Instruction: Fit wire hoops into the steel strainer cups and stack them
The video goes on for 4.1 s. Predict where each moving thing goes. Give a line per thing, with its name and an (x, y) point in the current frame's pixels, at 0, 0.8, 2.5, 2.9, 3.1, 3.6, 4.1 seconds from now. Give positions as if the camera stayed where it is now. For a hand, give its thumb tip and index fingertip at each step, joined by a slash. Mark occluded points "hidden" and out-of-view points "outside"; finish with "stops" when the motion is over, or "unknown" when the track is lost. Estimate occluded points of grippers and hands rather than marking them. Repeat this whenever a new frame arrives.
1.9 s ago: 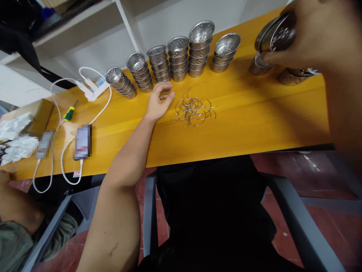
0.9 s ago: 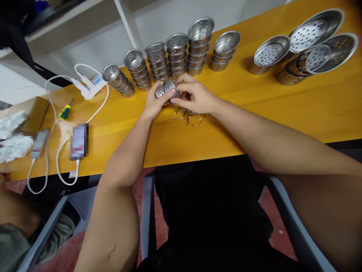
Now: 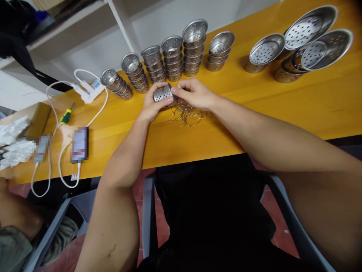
perforated steel strainer cup: (163, 94) (159, 89) (223, 37) stops
perforated steel strainer cup: hidden (154, 99) (164, 97) (164, 97) (164, 96) (163, 97) (161, 98)
left hand: (168, 102)/(166, 85) (155, 86)/(159, 82) (175, 99)/(171, 91) (176, 99)/(172, 92) (176, 98)/(171, 92) (160, 82)/(168, 88) (147, 79)/(166, 96)
right hand: (162, 89)/(178, 97) (166, 103)/(180, 97) (210, 56)/(224, 24) unknown

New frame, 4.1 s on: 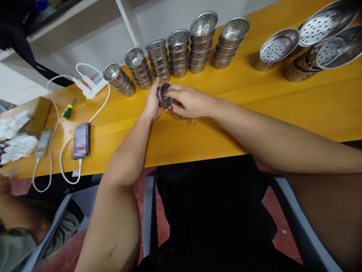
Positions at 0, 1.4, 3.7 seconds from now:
perforated steel strainer cup: (165, 95) (168, 95) (237, 21)
left hand: (151, 74)/(170, 92) (157, 68)/(170, 88) (177, 87)/(175, 89)
right hand: (165, 111)/(160, 104) (171, 94)/(185, 99) (270, 14)/(270, 61)

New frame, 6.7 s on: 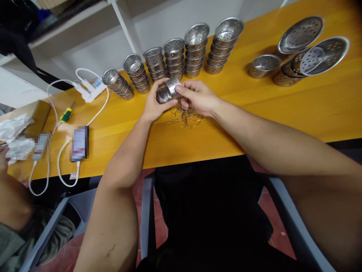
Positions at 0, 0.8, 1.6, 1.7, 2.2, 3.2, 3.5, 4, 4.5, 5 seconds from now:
perforated steel strainer cup: (173, 88) (168, 90) (170, 94) (170, 94) (170, 89) (177, 93) (184, 39) (174, 33) (176, 38) (174, 39)
perforated steel strainer cup: (163, 94) (167, 107) (167, 107) (167, 107) (166, 104) (168, 107) (168, 107) (165, 100) (168, 97) (169, 96)
left hand: (176, 105)/(170, 81) (171, 97)/(171, 87) (177, 103)/(172, 85) (177, 103)/(173, 85) (171, 96)/(169, 82) (170, 95)/(173, 93) (173, 94)/(175, 93) (173, 100)/(170, 87) (179, 106)/(171, 91) (178, 106)/(169, 88)
right hand: (172, 86)/(176, 93) (168, 101)/(174, 102) (168, 92)/(182, 96) (168, 91)/(182, 97) (179, 72)/(188, 91) (173, 106)/(171, 86) (186, 65)/(177, 25) (170, 53)/(174, 18) (171, 59)/(175, 25) (175, 66)/(166, 65)

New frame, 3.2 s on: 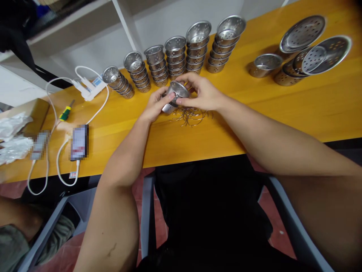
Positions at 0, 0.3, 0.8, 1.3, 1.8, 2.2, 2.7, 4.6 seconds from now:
perforated steel strainer cup: (178, 92) (185, 37) (175, 32) (177, 37) stops
perforated steel strainer cup: (169, 107) (168, 107) (165, 99) (167, 97) (168, 95) (169, 95) (172, 95) (202, 18)
left hand: (171, 94)/(174, 92) (174, 92)/(176, 92) (173, 99)/(171, 86) (180, 105)/(171, 90) (179, 105)/(169, 87) (180, 108)/(174, 86) (184, 109)/(178, 86) (175, 99)/(171, 87)
right hand: (174, 105)/(172, 85) (187, 64)/(178, 23) (171, 52)/(175, 16) (172, 58)/(176, 23) (176, 64)/(167, 63) (175, 108)/(171, 106) (170, 106)/(177, 102) (196, 38)/(206, 8)

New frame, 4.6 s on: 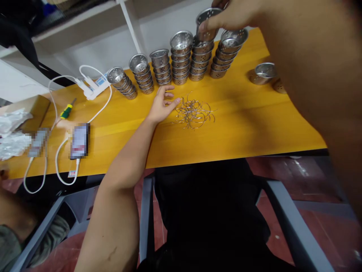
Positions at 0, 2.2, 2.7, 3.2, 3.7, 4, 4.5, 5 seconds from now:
perforated steel strainer cup: (208, 24) (206, 32) stops
perforated steel strainer cup: (263, 73) (256, 74) (183, 90) (173, 93) (176, 94) (176, 93) (177, 93) (174, 91)
left hand: (178, 101)/(173, 90) (180, 102)/(175, 93) (186, 110)/(179, 82) (177, 98)/(176, 90) (176, 109)/(177, 87) (175, 107)/(177, 85) (178, 103)/(178, 85) (172, 92)/(171, 87)
right hand: (200, 43)/(211, 15) (232, 67)/(254, 73) (176, 96)/(186, 88) (174, 90)/(182, 98) (171, 102)/(187, 98) (170, 99)/(188, 96) (172, 93)/(186, 91) (180, 86)/(194, 89)

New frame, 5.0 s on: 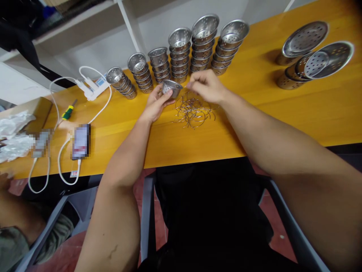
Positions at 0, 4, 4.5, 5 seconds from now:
perforated steel strainer cup: (171, 90) (237, 24) stops
nested steel strainer cups: (305, 39) hidden (260, 55) (223, 71)
left hand: (170, 91)/(170, 86) (178, 100)/(178, 95) (179, 100)/(178, 96) (186, 108)/(178, 84)

